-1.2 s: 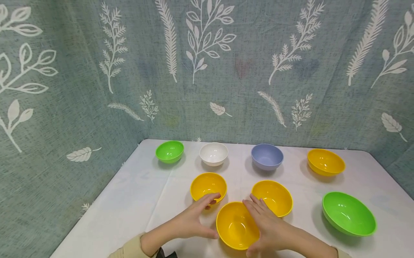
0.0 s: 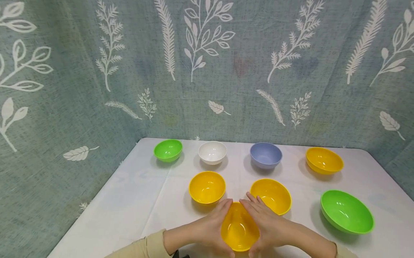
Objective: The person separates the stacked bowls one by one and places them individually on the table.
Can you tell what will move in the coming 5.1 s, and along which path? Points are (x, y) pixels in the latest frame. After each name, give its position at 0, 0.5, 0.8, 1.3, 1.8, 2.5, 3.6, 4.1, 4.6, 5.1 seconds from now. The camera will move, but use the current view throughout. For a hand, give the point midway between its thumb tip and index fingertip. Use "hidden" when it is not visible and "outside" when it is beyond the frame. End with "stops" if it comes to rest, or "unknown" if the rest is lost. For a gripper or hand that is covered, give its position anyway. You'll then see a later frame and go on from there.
yellow plastic bowl: (239, 226) (240, 227) (237, 224) (232, 219) (219, 202) (196, 182) (172, 175) (168, 175) (161, 177) (157, 179)
left hand: (225, 224) (226, 224) (223, 222) (218, 216) (205, 201) (183, 182) (160, 175) (155, 176) (149, 178) (145, 180)
right hand: (236, 225) (243, 219) (249, 212) (264, 203) (273, 200) (278, 204) (280, 201) stops

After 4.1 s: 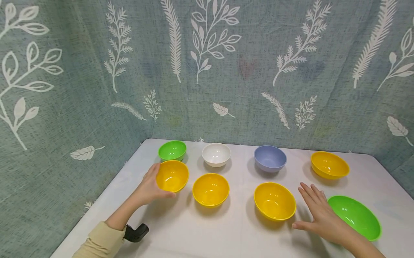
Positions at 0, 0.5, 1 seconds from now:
yellow plastic bowl: (172, 176) (166, 178) (162, 180)
left hand: (160, 177) (154, 179) (150, 180)

